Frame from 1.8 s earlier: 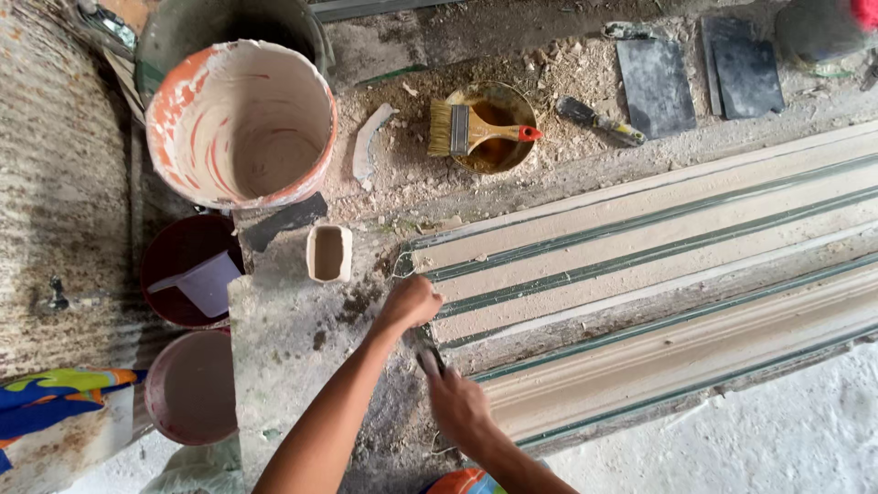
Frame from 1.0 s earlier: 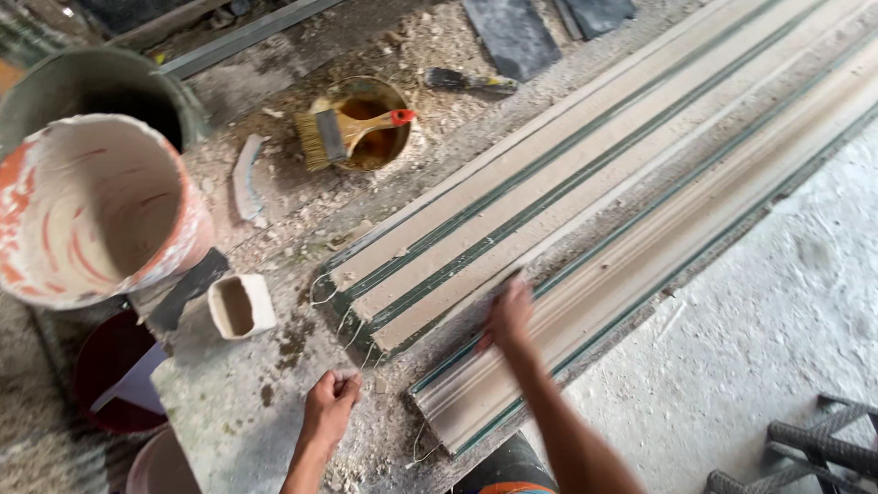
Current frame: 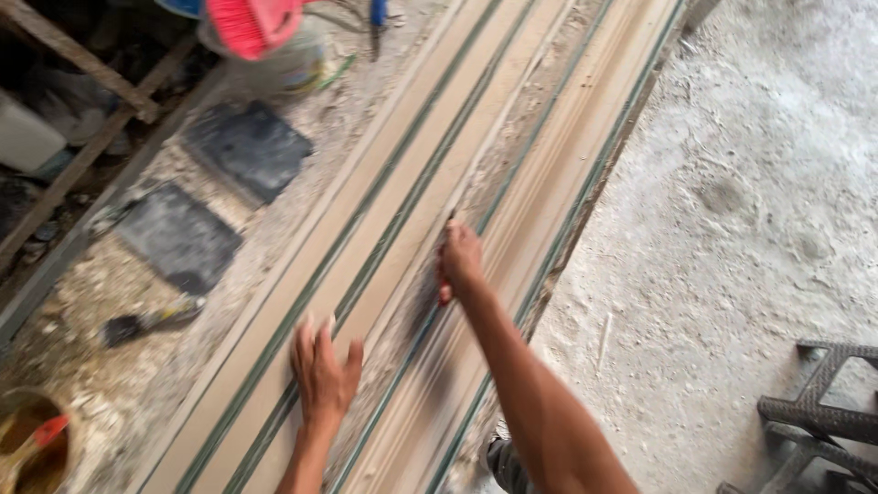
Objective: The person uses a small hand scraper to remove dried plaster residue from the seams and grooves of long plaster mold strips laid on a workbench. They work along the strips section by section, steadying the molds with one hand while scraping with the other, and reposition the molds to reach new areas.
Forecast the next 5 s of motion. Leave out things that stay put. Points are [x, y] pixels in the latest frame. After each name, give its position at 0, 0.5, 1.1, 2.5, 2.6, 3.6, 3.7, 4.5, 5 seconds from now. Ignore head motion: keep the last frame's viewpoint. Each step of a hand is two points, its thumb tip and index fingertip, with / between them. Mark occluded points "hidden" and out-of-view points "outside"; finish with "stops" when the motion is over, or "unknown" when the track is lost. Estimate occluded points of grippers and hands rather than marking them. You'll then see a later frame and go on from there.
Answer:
small hand scraper with red handle: [449, 250] [532, 179] [511, 126] [314, 362] [361, 290] [500, 149] [476, 176] [558, 58] outside
left hand: [357, 342]/[329, 317] [381, 286]/[351, 265] [373, 259]/[343, 242] [355, 361]/[302, 363] [400, 316]/[353, 305] [500, 213]/[475, 203] [501, 212]/[466, 198] [526, 135]/[501, 124] [551, 86]/[533, 79]
right hand: [450, 227]/[442, 237] [527, 191]/[522, 175] [527, 117]/[496, 118] [335, 336]/[310, 343] [391, 269]/[365, 277] [494, 163]/[491, 170] [478, 177]/[475, 175] [555, 54]/[552, 55] outside/[581, 19]

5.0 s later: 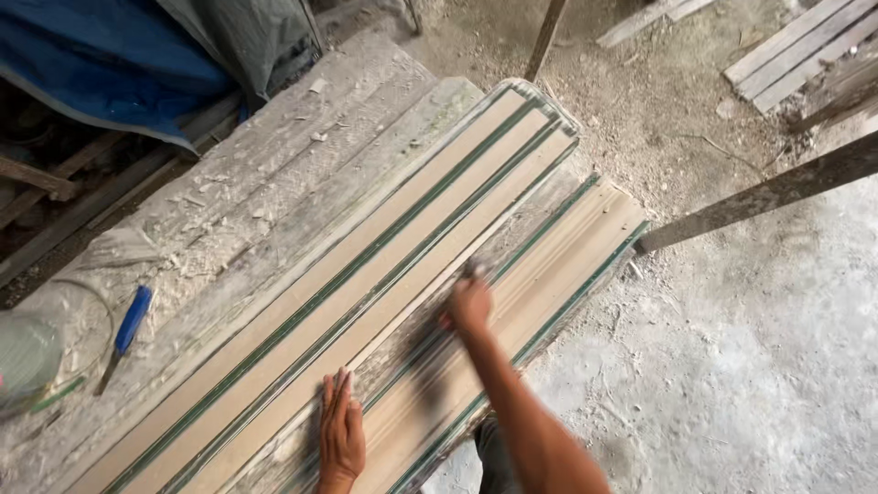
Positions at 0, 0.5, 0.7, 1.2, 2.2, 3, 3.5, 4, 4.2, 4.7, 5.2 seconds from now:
small hand scraper with red handle: [465, 284] [520, 238] [505, 254] [558, 173] [558, 148] [536, 130] [511, 102] [570, 153] [544, 123] [585, 150] [571, 138]
left hand: [350, 415]/[347, 387] [412, 341]/[406, 318] [424, 314]/[415, 292] [484, 217]/[448, 198] [516, 193]/[463, 171] [499, 198]/[448, 178] [491, 174]/[446, 164] [463, 135]/[425, 136] [465, 136]/[427, 138] stops
right hand: [459, 284]/[449, 302] [514, 236]/[507, 237] [505, 248]/[520, 235] [560, 198]/[557, 202] [577, 161]/[557, 148] [543, 131]/[525, 125] [524, 114]/[517, 114] [566, 151]/[559, 144] [551, 129]/[546, 138] [573, 144]/[563, 135] [569, 147]/[564, 150]

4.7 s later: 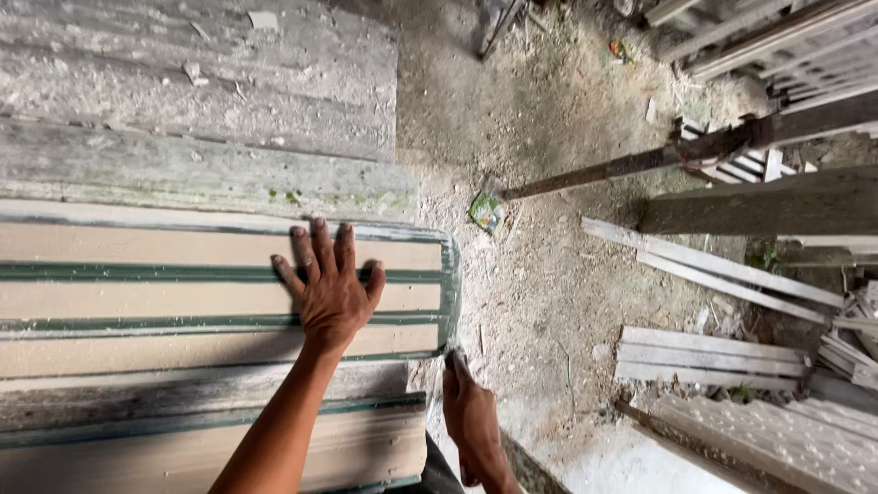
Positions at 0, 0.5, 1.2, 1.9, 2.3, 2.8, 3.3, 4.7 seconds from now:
small hand scraper with red handle: [456, 368] [461, 339] [451, 253] [458, 308] [443, 291] [414, 273] [374, 265] [424, 287]
left hand: [374, 263]/[342, 226] [374, 265]/[345, 227] [371, 263]/[341, 225] [369, 248]/[337, 215] [309, 263]/[287, 237] [282, 296]/[239, 279] [198, 330]/[127, 336] [199, 374]/[136, 386]
right hand: [453, 354]/[457, 331] [449, 348]/[448, 339] [447, 261]/[436, 269] [456, 323]/[444, 295] [450, 308]/[427, 285] [421, 291]/[401, 261] [378, 280]/[356, 255] [427, 307]/[406, 279]

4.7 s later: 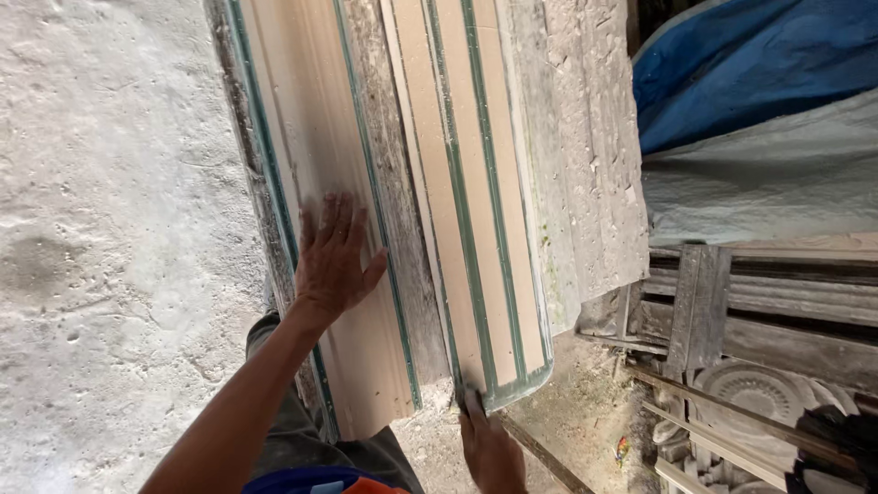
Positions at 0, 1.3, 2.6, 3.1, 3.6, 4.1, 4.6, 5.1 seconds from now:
small hand scraper with red handle: [472, 402] [455, 341] [440, 222] [432, 234] [432, 216] [446, 397] [540, 399] [509, 270]
long green mold with three plaster strips: [473, 206] [473, 206] [473, 206] [473, 206] [473, 206] [473, 206] [467, 201] [471, 226]
left hand: [381, 251]/[358, 205] [385, 248]/[366, 204] [377, 166]/[351, 121] [371, 165]/[347, 119] [365, 158]/[341, 118] [360, 149]/[340, 114] [460, 218]/[442, 178] [476, 221]/[453, 182]
right hand: [458, 413]/[468, 382] [454, 363]/[461, 335] [429, 237]/[443, 212] [427, 252]/[436, 221] [425, 240]/[437, 205] [448, 413]/[461, 383] [536, 415]/[539, 395] [513, 284]/[512, 275]

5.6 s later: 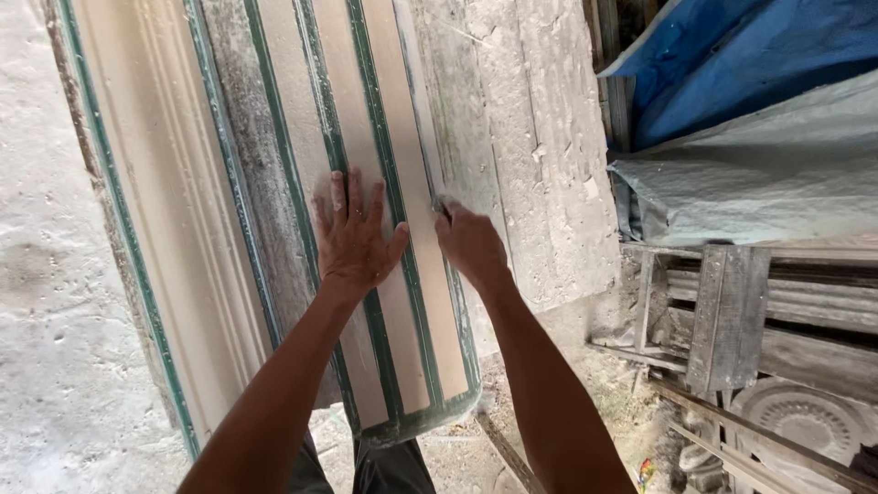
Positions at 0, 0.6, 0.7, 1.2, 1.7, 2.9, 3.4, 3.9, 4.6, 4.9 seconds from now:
small hand scraper with red handle: [443, 210] [439, 163] [430, 129] [439, 183] [445, 210] [408, 67] [474, 242] [480, 348] [443, 420] [418, 217]
long green mold with three plaster strips: [365, 220] [353, 166] [350, 161] [339, 114] [338, 108] [337, 97] [341, 100] [358, 178] [365, 205] [366, 195]
left hand: [403, 229]/[376, 185] [386, 163]/[353, 120] [385, 165]/[353, 120] [387, 171]/[355, 131] [389, 172]/[357, 128] [387, 175]/[356, 133] [389, 175]/[357, 135] [384, 168]/[350, 125] [382, 254]/[362, 215] [379, 244]/[365, 206]
right hand: [438, 220]/[445, 209] [438, 166]/[440, 159] [427, 138]/[435, 140] [438, 184]/[439, 193] [438, 213]/[447, 206] [402, 79]/[411, 98] [453, 207]/[450, 208] [476, 365]/[473, 347] [432, 425]/[444, 392] [417, 247]/[425, 241]

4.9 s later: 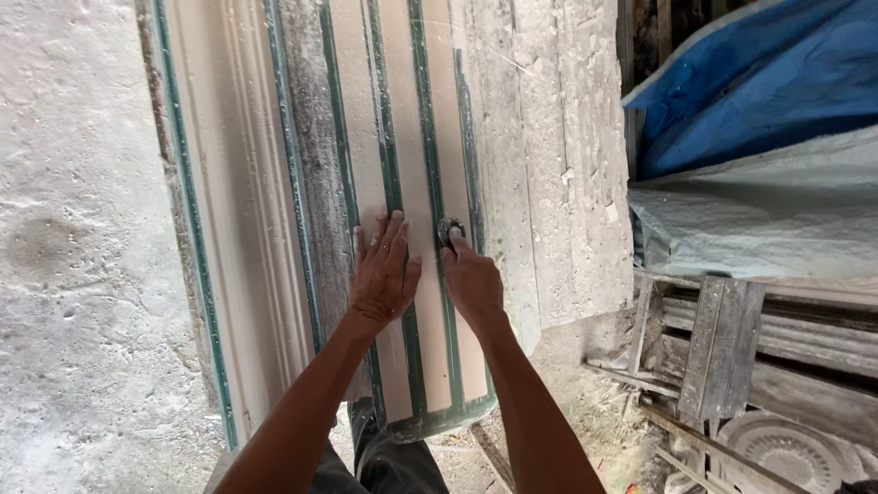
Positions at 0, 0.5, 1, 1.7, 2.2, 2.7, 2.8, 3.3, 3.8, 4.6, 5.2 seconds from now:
small hand scraper with red handle: [451, 235] [458, 316] [465, 356] [462, 231] [469, 349] [443, 157] [453, 251] [453, 166] [444, 119] [406, 243] [417, 129]
long green mold with three plaster strips: [412, 213] [415, 174] stops
left hand: [416, 257]/[404, 221] [426, 210]/[390, 167] [428, 211]/[394, 171] [428, 207]/[400, 173] [429, 218]/[403, 179] [421, 226]/[400, 180] [422, 229]/[402, 182] [421, 229]/[403, 183] [425, 230]/[404, 182] [339, 204]/[335, 173] [357, 244]/[335, 193]
right hand: [449, 263]/[454, 257] [452, 336]/[459, 322] [455, 366]/[461, 348] [451, 249]/[461, 235] [462, 344]/[472, 322] [439, 179]/[447, 177] [444, 253]/[453, 245] [448, 185]/[458, 173] [439, 143]/[449, 141] [404, 259]/[412, 243] [405, 156]/[413, 149]

